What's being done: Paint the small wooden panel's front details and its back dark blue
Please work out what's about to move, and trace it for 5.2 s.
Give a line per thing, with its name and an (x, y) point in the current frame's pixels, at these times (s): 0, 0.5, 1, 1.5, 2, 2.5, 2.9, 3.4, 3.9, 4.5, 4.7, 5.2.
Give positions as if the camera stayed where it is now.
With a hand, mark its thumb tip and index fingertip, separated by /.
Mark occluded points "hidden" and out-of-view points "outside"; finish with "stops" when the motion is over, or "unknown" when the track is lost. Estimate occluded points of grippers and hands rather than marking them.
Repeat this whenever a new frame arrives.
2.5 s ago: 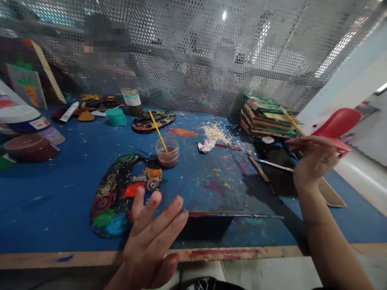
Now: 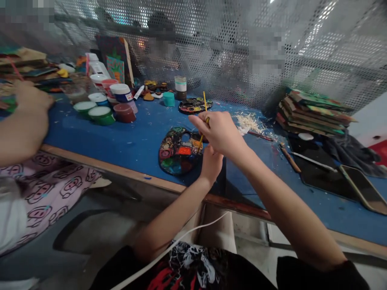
small dark blue wooden panel: hidden hidden (239, 178) (243, 170) (248, 169) stops
yellow paintbrush: (203, 135) (201, 135) (203, 132) (219, 110) (308, 97) (271, 164) (268, 168) (272, 164) (269, 166) (271, 165) (271, 166) (271, 174)
right hand: (188, 117)/(203, 134) (189, 116)/(202, 133) (192, 106)/(204, 128) (216, 83)/(221, 102) (382, 40)/(308, 94) (299, 161)/(275, 173) (300, 166)/(276, 177) (299, 167)/(275, 177) (295, 168)/(272, 176) (296, 170)/(273, 178) (300, 171)/(276, 179) (303, 175)/(280, 183)

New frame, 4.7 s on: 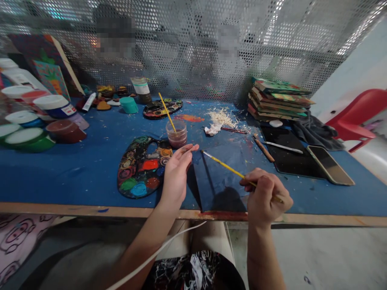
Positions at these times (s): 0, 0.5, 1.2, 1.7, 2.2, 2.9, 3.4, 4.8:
yellow paintbrush: (238, 174) (241, 181) (240, 187) (241, 191) (247, 185) (241, 172) (234, 180) (233, 180)
right hand: (265, 176)/(245, 188) (271, 177)/(251, 189) (275, 179)/(255, 188) (275, 185)/(256, 191) (283, 188)/(260, 194) (272, 181)/(252, 188) (266, 180)/(247, 185) (269, 183)/(249, 188)

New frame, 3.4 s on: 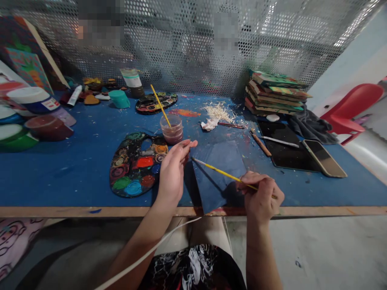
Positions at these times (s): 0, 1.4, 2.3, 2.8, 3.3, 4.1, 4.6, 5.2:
yellow paintbrush: (231, 176) (230, 176) (232, 181) (248, 171) (249, 175) (254, 192) (256, 214) (263, 211)
left hand: (184, 145)/(188, 143) (192, 150)/(188, 144) stops
right hand: (264, 175)/(245, 181) (267, 178)/(247, 184) (268, 180)/(247, 186) (286, 183)/(263, 188) (280, 193)/(261, 196) (284, 205)/(267, 206) (299, 228)/(280, 228) (299, 244)/(279, 237)

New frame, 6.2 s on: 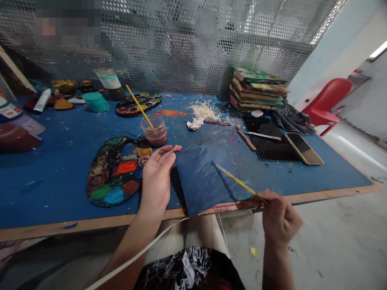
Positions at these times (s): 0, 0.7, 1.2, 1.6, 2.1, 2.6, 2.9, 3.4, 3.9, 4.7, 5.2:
small dark blue wooden panel: (208, 175) (211, 176) (211, 178) (208, 182) (208, 181) (206, 181) (209, 181) (209, 181) (211, 183) (219, 182) (220, 181)
yellow paintbrush: (245, 186) (226, 194) (223, 188) (227, 178) (216, 183) (221, 172) (255, 163) (240, 182) (213, 194) (214, 212) (210, 209)
left hand: (179, 154)/(170, 150) (179, 155)/(171, 150) (179, 155)/(171, 151) (180, 156)/(172, 152) (169, 154)/(174, 152) (168, 155)/(173, 152) (168, 153)/(171, 151) (171, 154)/(172, 150) (171, 155)/(171, 150) (211, 161)/(218, 149) (236, 199)/(248, 190)
right hand: (271, 205)/(254, 206) (259, 194)/(245, 198) (255, 189)/(241, 194) (256, 186)/(242, 187) (246, 190)/(231, 192) (250, 188)/(235, 187) (261, 187)/(253, 180) (218, 221)/(224, 222) (195, 226)/(201, 238) (199, 229)/(201, 244) (201, 229)/(198, 240)

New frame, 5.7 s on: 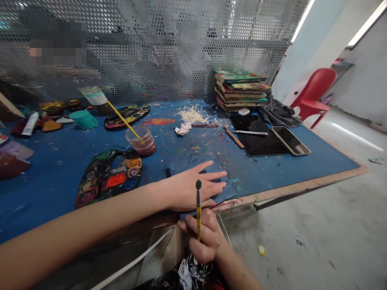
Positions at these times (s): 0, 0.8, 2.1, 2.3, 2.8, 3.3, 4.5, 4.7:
small dark blue wooden panel: (209, 184) (203, 183) hidden (204, 179) (240, 154) (242, 151) (192, 178) (191, 177)
yellow paintbrush: (198, 212) (200, 210) hidden (240, 197) (310, 148) (304, 146) (172, 184) (168, 181)
left hand: (214, 205)/(224, 198) (168, 200)/(184, 187) (111, 188)/(149, 182) (112, 185)/(147, 178) (128, 222)/(126, 208) (155, 188)/(156, 185) (161, 183)/(159, 179) (162, 183)/(156, 182)

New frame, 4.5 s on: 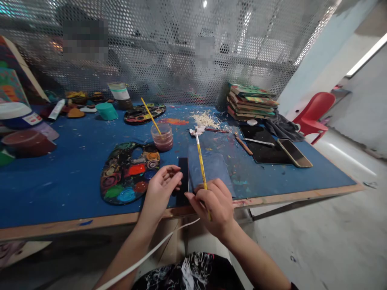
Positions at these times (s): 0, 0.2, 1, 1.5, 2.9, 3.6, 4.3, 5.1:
small dark blue wooden panel: (209, 172) (208, 172) (206, 175) (206, 177) (208, 178) (211, 134) (202, 144) (197, 162)
yellow paintbrush: (203, 171) (199, 169) (195, 175) (256, 162) (253, 159) stops
left hand: (185, 173)/(179, 171) (186, 173)/(177, 173) (186, 177)/(176, 175) (179, 181)/(176, 181) (160, 161)/(173, 164) (157, 117)/(172, 121) (173, 143)/(174, 134) (174, 168)/(162, 154)
right hand: (191, 193)/(195, 202) (188, 195)/(192, 203) (189, 204)/(193, 205) (263, 173)/(253, 168) (247, 158)/(239, 164) (262, 114)/(251, 124) (240, 144)/(238, 142) (238, 157)/(237, 151)

